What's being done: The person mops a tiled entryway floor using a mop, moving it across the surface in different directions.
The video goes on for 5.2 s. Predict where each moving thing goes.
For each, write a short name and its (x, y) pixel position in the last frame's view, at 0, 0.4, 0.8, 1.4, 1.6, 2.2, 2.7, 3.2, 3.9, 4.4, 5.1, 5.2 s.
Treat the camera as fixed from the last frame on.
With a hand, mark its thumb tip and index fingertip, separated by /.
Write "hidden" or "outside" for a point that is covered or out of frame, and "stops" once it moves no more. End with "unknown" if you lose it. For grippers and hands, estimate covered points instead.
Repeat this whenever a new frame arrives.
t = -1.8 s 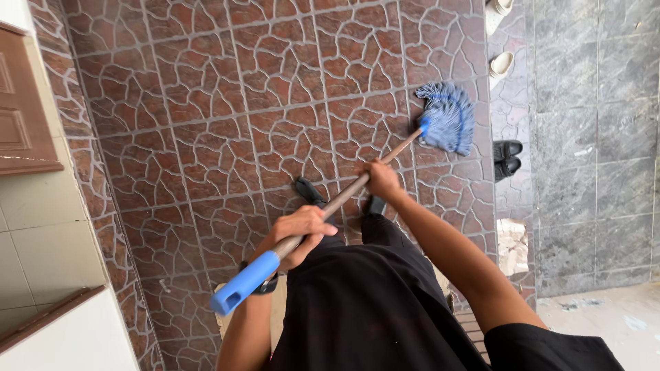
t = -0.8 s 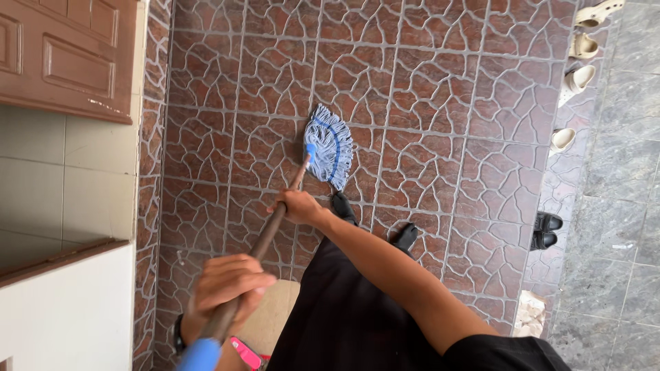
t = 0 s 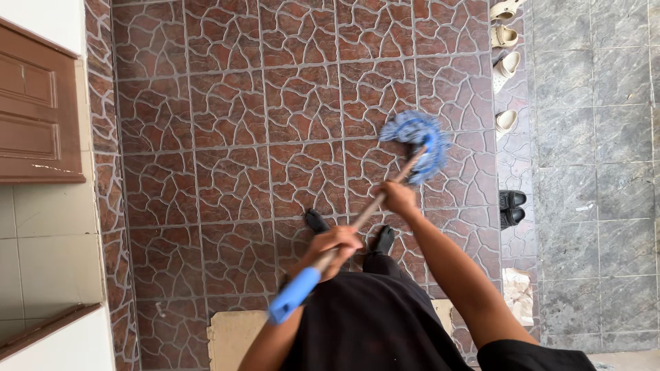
blue string mop with long handle: (377, 201) (358, 189) (264, 200) (191, 207) (217, 197) (334, 152) (394, 121) (334, 140) (213, 128) (252, 121) (373, 111) (391, 105)
left hand: (354, 246)/(356, 245) (321, 237)/(323, 238) (194, 260)/(197, 262) (150, 264)/(155, 258) (155, 256)/(158, 243) (291, 184)/(298, 174) (365, 126)/(370, 121) (291, 155)/(298, 153) (186, 143)/(196, 130) (232, 140)/(240, 121) (353, 127)/(358, 123) (370, 121)/(375, 116)
right hand: (378, 196)/(378, 189) (357, 184)/(366, 185) (276, 196)/(281, 195) (199, 210)/(213, 203) (228, 205)/(229, 198) (332, 163)/(331, 160) (392, 134)/(393, 131) (338, 149)/(339, 145) (216, 144)/(231, 149) (253, 142)/(257, 142) (370, 131)/(369, 128) (385, 122)/(385, 115)

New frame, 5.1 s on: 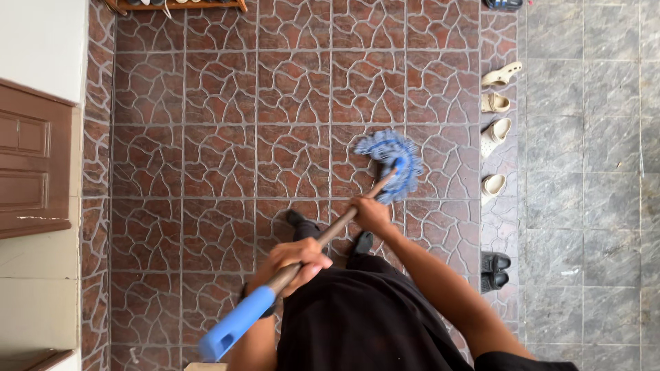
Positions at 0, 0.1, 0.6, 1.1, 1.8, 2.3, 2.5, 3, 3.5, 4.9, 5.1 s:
blue string mop with long handle: (351, 213) (369, 206) (368, 188) (243, 180) (197, 182) (310, 163) (359, 155) (394, 133) (275, 114) (298, 55) (329, 61)
left hand: (320, 266)/(325, 265) (340, 252)/(344, 250) (334, 223)/(339, 224) (180, 219)/(187, 218) (158, 231)/(162, 226) (263, 182)/(269, 179) (324, 168)/(328, 166) (368, 140)/(374, 138) (232, 112)/(243, 106) (251, 29)/(256, 16) (288, 35)/(295, 27)
right hand: (351, 214)/(351, 210) (367, 205)/(367, 197) (369, 187)/(373, 186) (257, 185)/(254, 179) (206, 190)/(217, 187) (316, 178)/(315, 173) (361, 167)/(360, 162) (385, 143)/(387, 141) (276, 136)/(281, 139) (298, 88)/(300, 87) (329, 91)/(331, 90)

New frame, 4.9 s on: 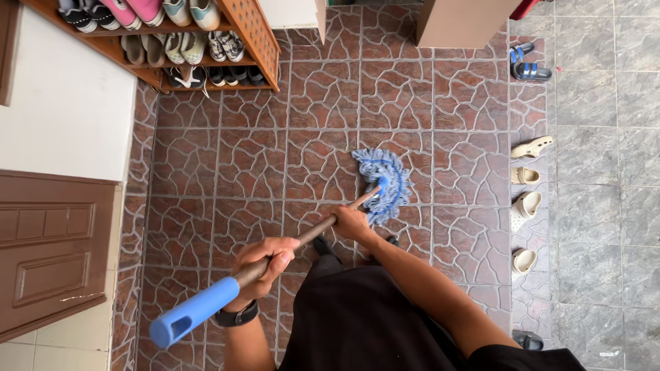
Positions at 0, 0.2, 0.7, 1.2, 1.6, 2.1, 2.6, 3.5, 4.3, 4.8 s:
blue string mop with long handle: (330, 221) (360, 216) (428, 205) (365, 186) (281, 169) (242, 150) (323, 135) (409, 125) (256, 74) (264, 60)
left hand: (288, 254)/(293, 242) (323, 246)/(330, 236) (410, 232)/(419, 227) (337, 210)/(345, 209) (242, 203)/(249, 198) (232, 179)/(241, 168) (293, 149)/(301, 148) (380, 123)/(385, 121) (236, 71)/(240, 63) (249, 64)/(258, 47)
right hand: (327, 223)/(329, 218) (357, 217)/(359, 214) (422, 203)/(429, 199) (365, 188)/(369, 189) (289, 182)/(288, 177) (238, 162)/(251, 165) (316, 148)/(320, 148) (408, 140)/(408, 137) (258, 95)/(265, 101) (258, 90)/(271, 94)

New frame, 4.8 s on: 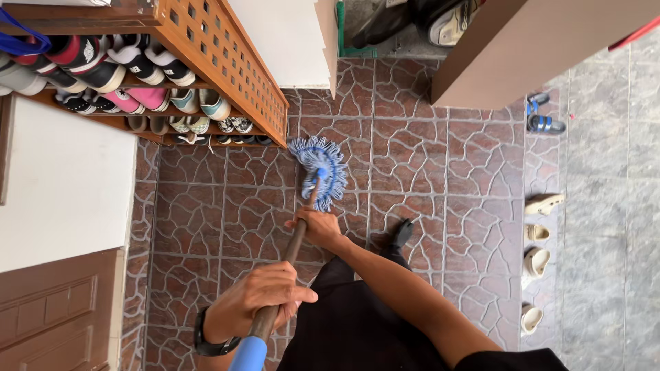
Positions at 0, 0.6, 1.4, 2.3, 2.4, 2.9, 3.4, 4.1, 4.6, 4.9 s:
blue string mop with long handle: (300, 228) (413, 203) (431, 169) (290, 134) (296, 132) (377, 123) (473, 128) (405, 154) (324, 178) (329, 180)
left hand: (297, 305)/(311, 298) (417, 260)/(433, 258) (418, 196)/(425, 196) (311, 169)/(314, 165) (319, 169)/(323, 165) (383, 164)/(397, 154) (475, 145)/(479, 146) (405, 180)/(414, 179) (356, 229)/(365, 222) (364, 212)/(370, 188)
right hand: (285, 226)/(298, 224) (387, 203)/(396, 205) (417, 170)/(422, 173) (277, 149)/(289, 150) (283, 150)/(295, 150) (358, 139)/(363, 139) (452, 138)/(457, 136) (387, 163)/(388, 162) (305, 183)/(312, 185) (310, 187)/(316, 186)

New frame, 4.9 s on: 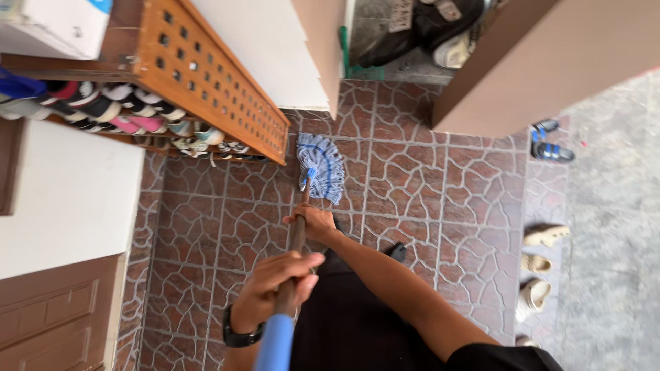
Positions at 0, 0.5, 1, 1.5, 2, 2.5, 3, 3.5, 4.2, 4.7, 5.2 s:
blue string mop with long handle: (299, 224) (386, 225) (462, 223) (383, 239) (260, 260) (273, 293) (414, 311) (455, 328) (275, 350) outside outside
left hand: (316, 279)/(322, 258) (384, 282)/(396, 267) (459, 261)/(471, 252) (356, 290)/(351, 282) (210, 342)/(219, 341) outside outside outside outside outside outside
right hand: (288, 220)/(295, 218) (363, 222)/(372, 220) (447, 213)/(450, 213) (377, 222)/(381, 220) (263, 252)/(269, 248) (266, 279)/(279, 277) (398, 291)/(395, 283) (438, 295)/(446, 295) (275, 317)/(284, 316) (246, 351)/(263, 345) (358, 353)/(369, 352)

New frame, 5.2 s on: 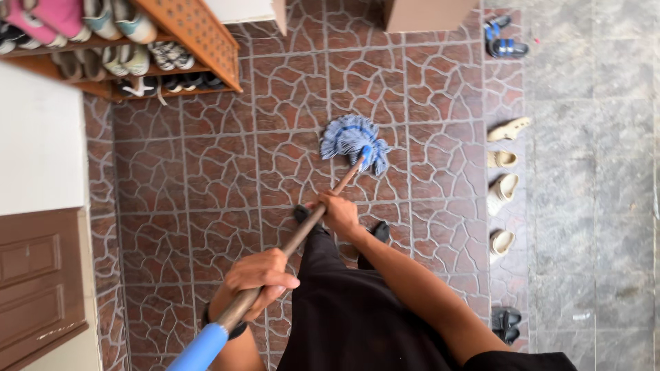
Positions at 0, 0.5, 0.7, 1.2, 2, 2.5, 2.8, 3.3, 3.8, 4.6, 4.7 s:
blue string mop with long handle: (319, 211) (421, 214) (399, 224) (269, 255) (227, 299) (336, 292) (400, 279) (385, 286) (234, 318) outside outside
left hand: (285, 281)/(295, 282) (397, 264)/(403, 270) (370, 283)/(375, 288) (217, 345)/(220, 350) outside outside (375, 356)/(375, 358) (343, 354)/(345, 359) outside outside outside
right hand: (307, 208)/(319, 208) (409, 201)/(418, 206) (388, 210)/(396, 214) (277, 239)/(278, 236) (226, 287)/(244, 281) (328, 274)/(330, 268) (391, 265)/(392, 259) (386, 268)/(389, 266) (252, 292)/(253, 289) (237, 361)/(253, 353) (258, 358)/(274, 351)

